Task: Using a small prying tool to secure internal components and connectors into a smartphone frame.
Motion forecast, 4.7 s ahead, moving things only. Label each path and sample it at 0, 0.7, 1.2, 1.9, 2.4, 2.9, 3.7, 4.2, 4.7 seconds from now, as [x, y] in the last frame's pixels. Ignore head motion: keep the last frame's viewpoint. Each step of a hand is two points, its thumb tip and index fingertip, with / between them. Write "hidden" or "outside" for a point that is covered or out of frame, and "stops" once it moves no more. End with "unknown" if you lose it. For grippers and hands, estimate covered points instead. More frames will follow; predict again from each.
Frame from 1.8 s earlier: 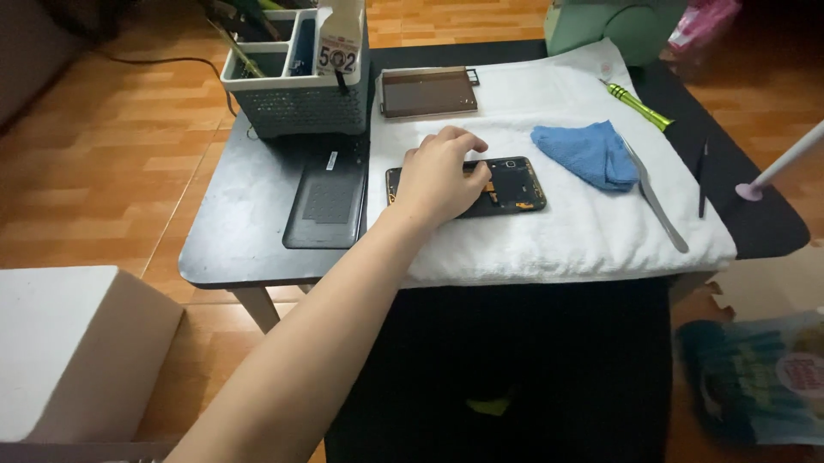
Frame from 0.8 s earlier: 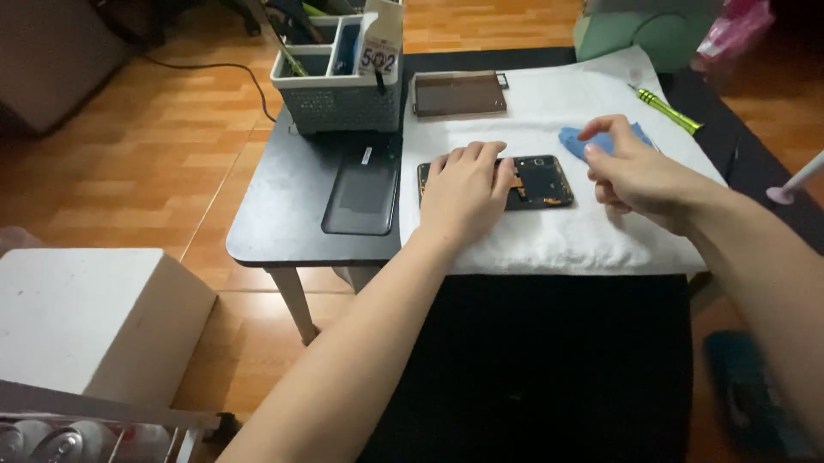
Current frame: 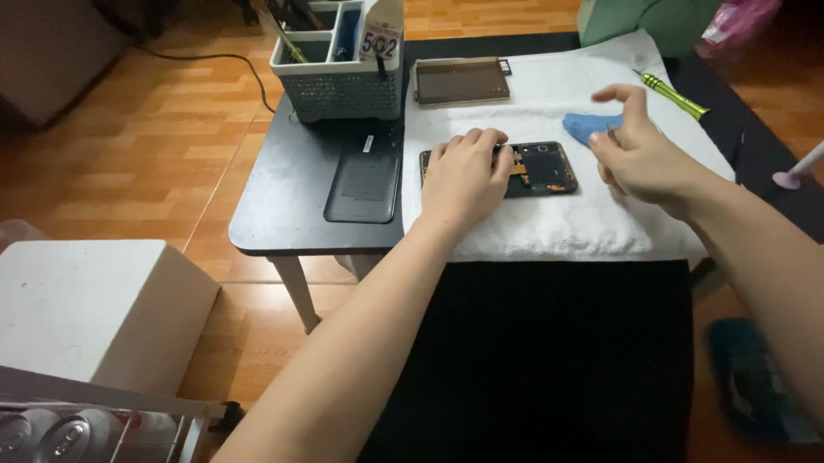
small thin prying tool: hidden [595, 151] [590, 153] [576, 141] [577, 158] [575, 163] stops
left hand: [505, 149]/[504, 145] [503, 156]/[504, 148] [502, 159]/[504, 152] [501, 160]/[504, 148] [501, 160]/[503, 149] [533, 174]/[502, 138] [537, 182]/[505, 147] [532, 180]/[504, 145] [531, 178]/[505, 145]
right hand: [597, 136]/[597, 108] [603, 153]/[576, 114] [579, 152]/[587, 161] [553, 139]/[585, 157] [569, 134]/[610, 166] [571, 139]/[614, 166] [559, 144]/[603, 172] [559, 146]/[591, 172] [561, 149]/[588, 172]

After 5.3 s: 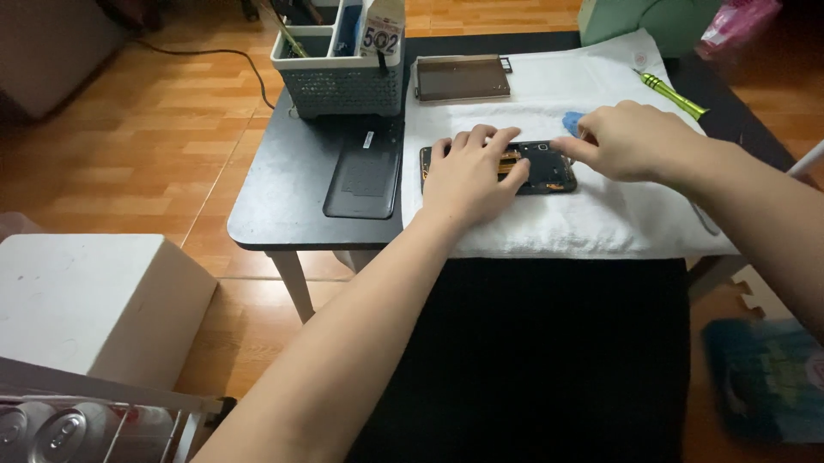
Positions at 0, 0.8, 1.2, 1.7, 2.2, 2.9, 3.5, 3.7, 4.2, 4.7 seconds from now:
left hand: [522, 163]/[518, 137] [519, 166]/[532, 160] stops
right hand: [552, 141]/[599, 166] [569, 144]/[565, 151] [573, 145]/[566, 150] [574, 153]/[561, 143] [564, 154]/[561, 139] [579, 149]/[565, 133] [577, 161]/[570, 173] [580, 166]/[573, 175] [577, 172]/[584, 180] [574, 172]/[582, 180]

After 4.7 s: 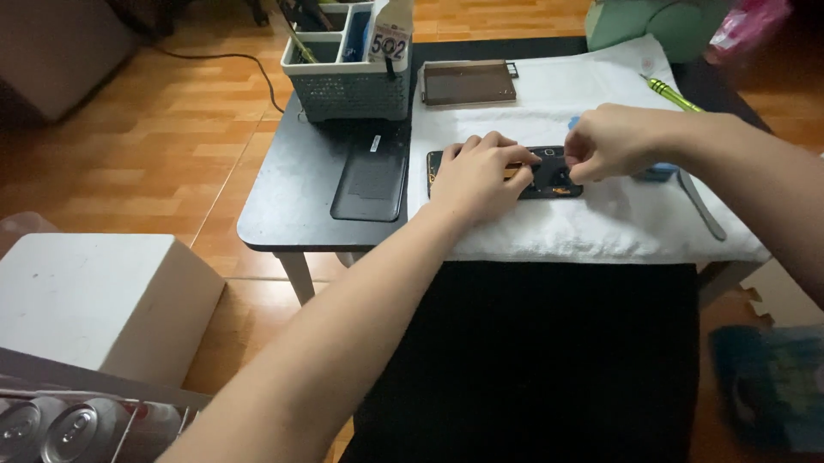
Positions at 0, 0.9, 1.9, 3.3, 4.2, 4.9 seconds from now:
right hand: [577, 176]/[585, 184] [526, 86]/[529, 95] [511, 85]/[511, 84] [515, 67]/[493, 84] [538, 63]/[498, 91] [544, 61]/[502, 77]

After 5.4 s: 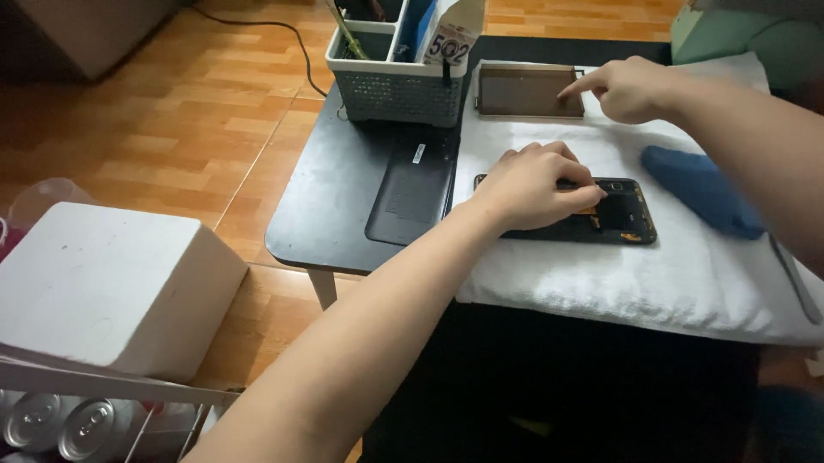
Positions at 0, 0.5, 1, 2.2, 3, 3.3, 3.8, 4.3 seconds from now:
small thin prying tool: hidden hidden hidden [670, 199] [652, 219] [653, 219] [652, 218] hidden
left hand: [597, 191]/[594, 199] [607, 202]/[598, 203] [604, 244]/[605, 202] [579, 204]/[590, 192] stops
right hand: [618, 87]/[560, 103] [637, 75]/[605, 48] [700, 186]/[678, 178] [644, 193]/[656, 221] [653, 198]/[690, 235] [638, 197]/[690, 232] [635, 191]/[662, 222] [643, 206]/[631, 196]

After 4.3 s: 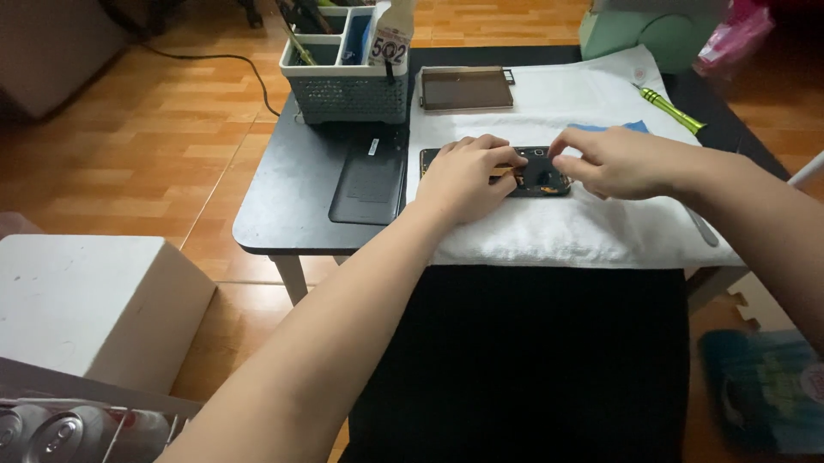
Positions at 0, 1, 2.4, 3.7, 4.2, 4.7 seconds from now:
right hand: [562, 165]/[554, 161] [571, 179]/[563, 178] [569, 183]/[576, 185] [556, 181]/[571, 179] [568, 166]/[560, 158] [554, 164]/[558, 159]

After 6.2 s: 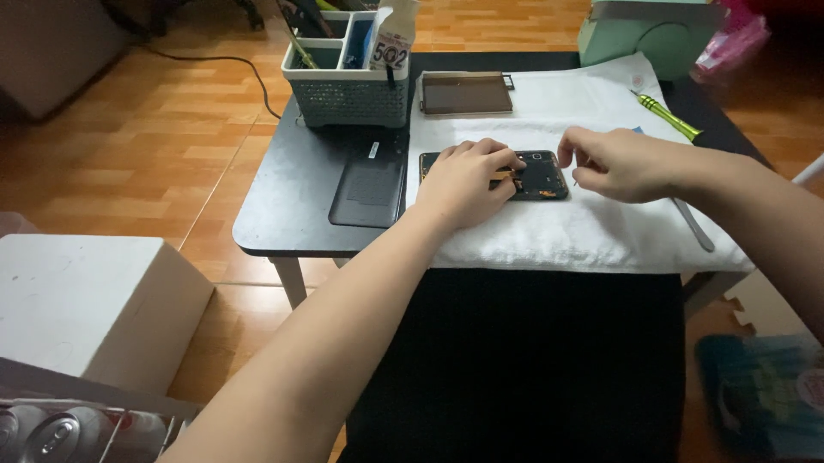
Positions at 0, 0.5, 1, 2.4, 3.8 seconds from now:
right hand: [579, 175]/[566, 173] [569, 154]/[599, 189] [568, 190]/[571, 190] [564, 182]/[584, 199] [557, 174]/[553, 168]

